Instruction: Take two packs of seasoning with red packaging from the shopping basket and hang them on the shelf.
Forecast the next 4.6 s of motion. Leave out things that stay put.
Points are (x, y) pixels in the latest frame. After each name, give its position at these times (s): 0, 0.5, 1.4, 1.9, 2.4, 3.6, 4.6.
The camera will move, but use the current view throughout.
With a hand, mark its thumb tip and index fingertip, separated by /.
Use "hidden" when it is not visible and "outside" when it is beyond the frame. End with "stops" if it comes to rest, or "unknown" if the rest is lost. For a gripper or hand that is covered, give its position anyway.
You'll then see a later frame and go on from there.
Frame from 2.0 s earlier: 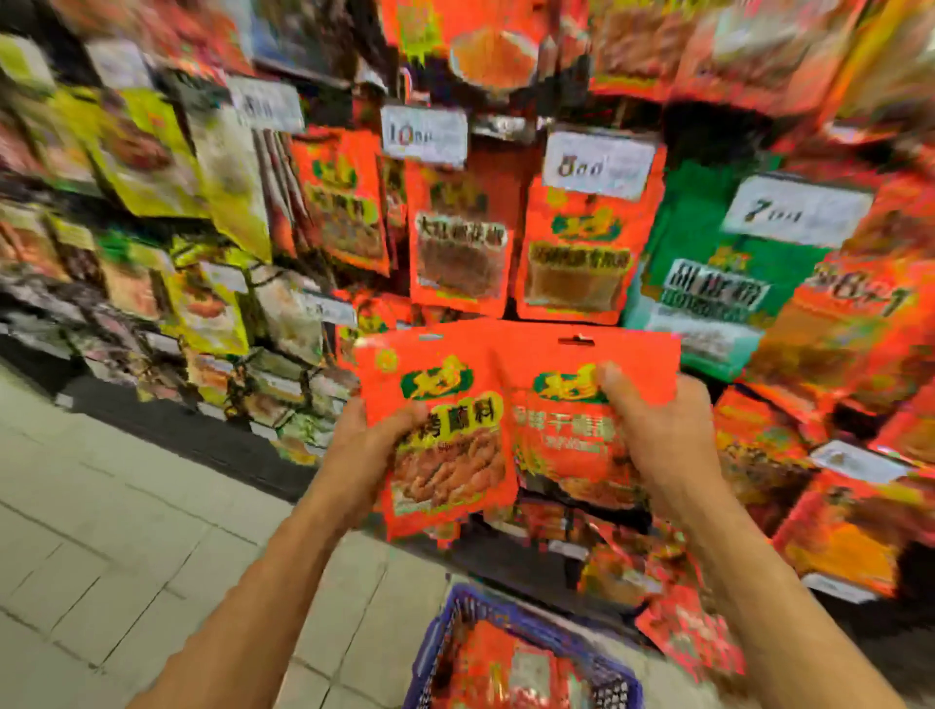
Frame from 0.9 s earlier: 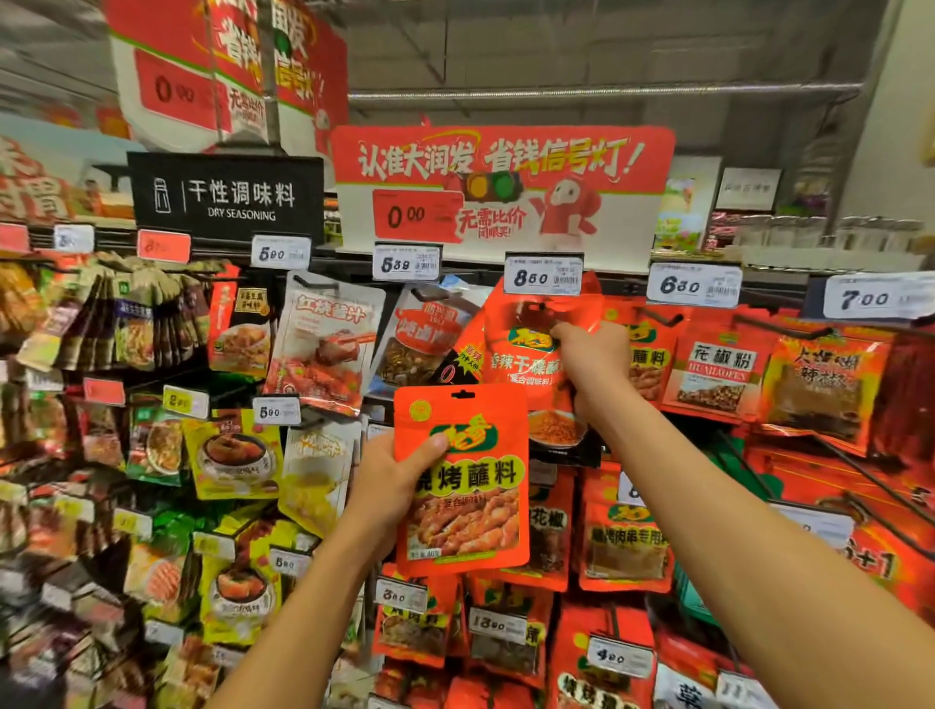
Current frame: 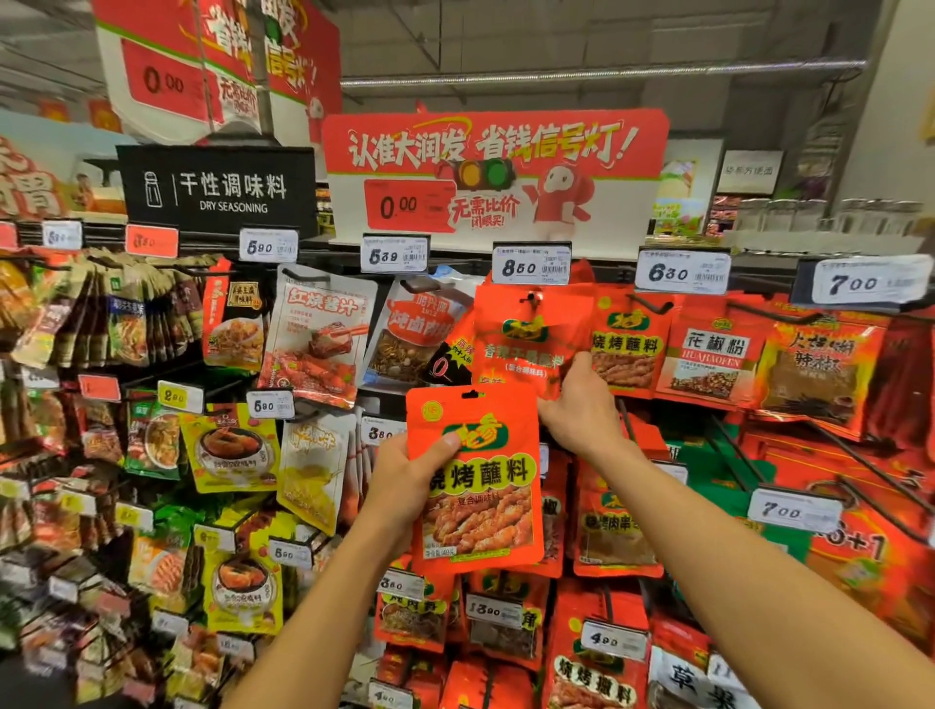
red barbecue dip seasoning pack: (475, 477) (585, 458) (649, 392) (643, 368) (629, 351) hidden hidden
left hand: (459, 437)/(466, 441) (570, 413)/(576, 412) (633, 310)/(629, 324) (616, 360)/(622, 354) (619, 371)/(622, 361) outside outside
right hand: (518, 392)/(566, 375) (651, 357)/(627, 380) (687, 316)/(682, 338) (658, 329)/(666, 328) (647, 317)/(659, 321) outside outside

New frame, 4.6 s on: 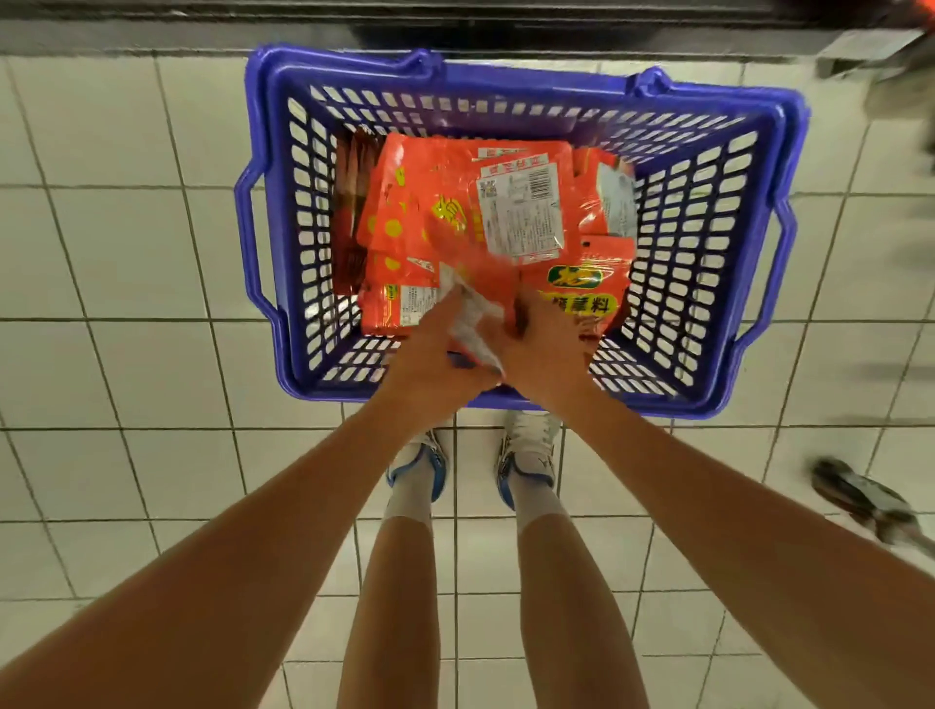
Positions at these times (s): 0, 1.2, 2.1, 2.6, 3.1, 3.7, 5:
red and white Sichuan pepper powder pack: (476, 300) (418, 299) hidden hidden hidden hidden hidden
red barbecue dip seasoning pack: (581, 292) (689, 284) hidden hidden hidden hidden hidden
left hand: (492, 373)/(486, 305) (427, 319)/(420, 271) unknown
right hand: (485, 318)/(492, 314) (785, 233)/(734, 209) unknown

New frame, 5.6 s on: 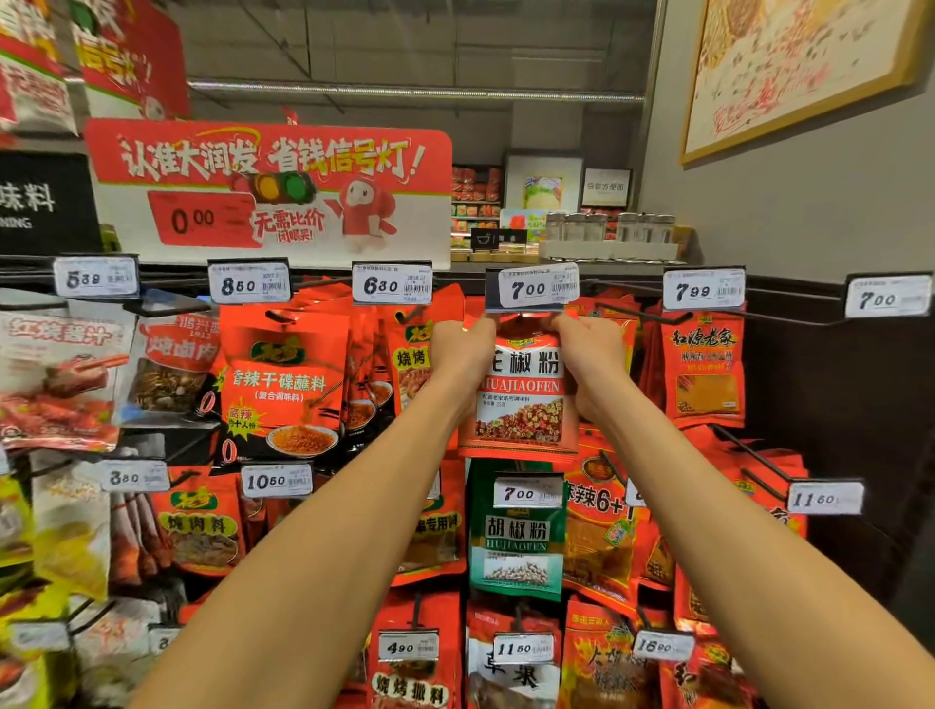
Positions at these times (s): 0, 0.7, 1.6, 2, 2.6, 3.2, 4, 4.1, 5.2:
red and white Sichuan pepper powder pack: (522, 380) (504, 377) (504, 357) (505, 349) stops
left hand: (490, 324)/(490, 333) (458, 365)/(455, 360) (473, 327)/(465, 330) (468, 427)/(480, 435) outside outside outside outside outside
right hand: (540, 323)/(542, 334) (516, 334)/(514, 339) (543, 333)/(538, 342) (614, 442)/(608, 455) outside outside outside outside outside

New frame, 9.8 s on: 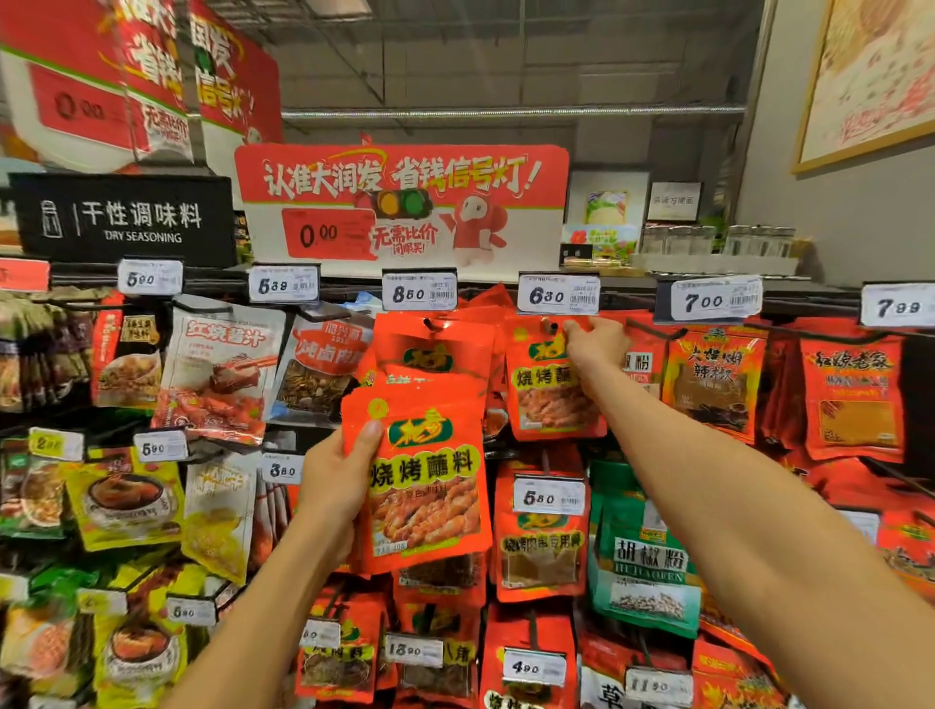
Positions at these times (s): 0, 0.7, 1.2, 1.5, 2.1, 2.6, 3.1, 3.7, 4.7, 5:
red barbecue dip seasoning pack: (552, 377) (543, 332) hidden hidden hidden hidden hidden hidden hidden hidden
red barbecue dip seasoning pack: (421, 471) (525, 434) (549, 403) (547, 382) hidden hidden hidden hidden hidden hidden
red barbecue dip seasoning pack: hidden (443, 449) (429, 445) (422, 448) (523, 417) (549, 397) (552, 380) (555, 372) hidden hidden
left hand: (377, 420)/(390, 430) (459, 389)/(465, 399) (396, 389)/(403, 395) (386, 391)/(393, 399) (498, 364)/(503, 374) (510, 328)/(506, 355) (519, 354)/(522, 373) (534, 362)/(525, 359) outside outside
right hand: (568, 320)/(576, 322) (543, 367)/(546, 389) (575, 349)/(576, 359) (567, 333)/(568, 340) (584, 342)/(575, 347) (575, 329)/(575, 358) (580, 352)/(578, 370) (607, 369)/(595, 377) outside outside

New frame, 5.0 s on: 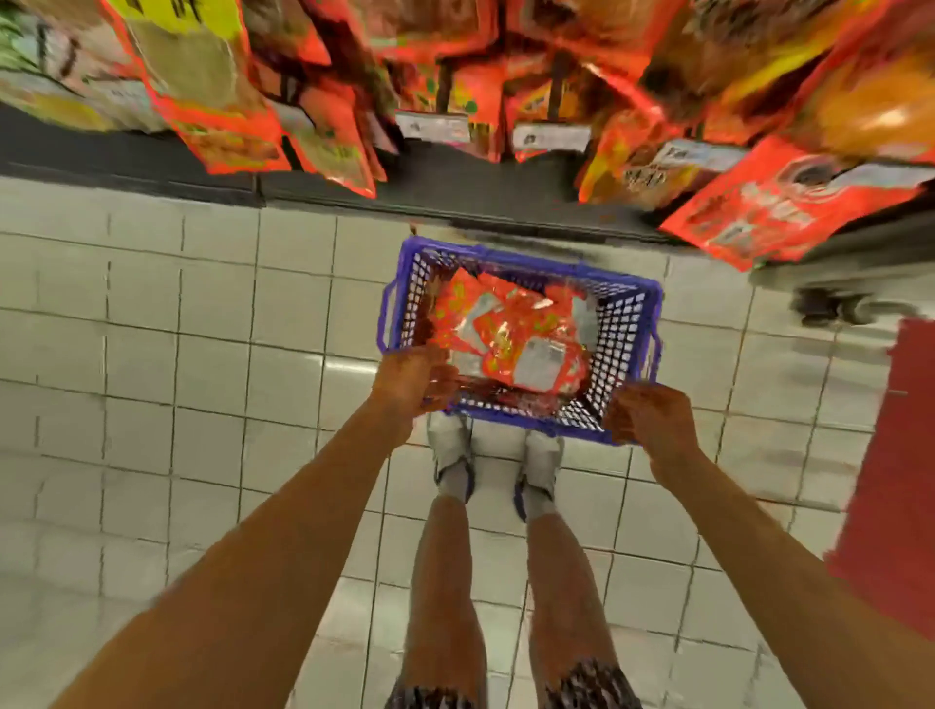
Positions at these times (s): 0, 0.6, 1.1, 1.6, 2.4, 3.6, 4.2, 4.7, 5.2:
bunch of red barbecue seasoning packs: hidden hidden (472, 362) (458, 362) (502, 343) hidden hidden hidden hidden
left hand: (447, 356)/(451, 355) (484, 380)/(492, 381) (475, 367)/(477, 353) (460, 366)/(461, 351) (484, 348)/(480, 338) unknown
right hand: (615, 402)/(611, 404) (542, 371)/(550, 344) (524, 357)/(543, 345) (510, 357)/(552, 337) (523, 335)/(522, 334) unknown

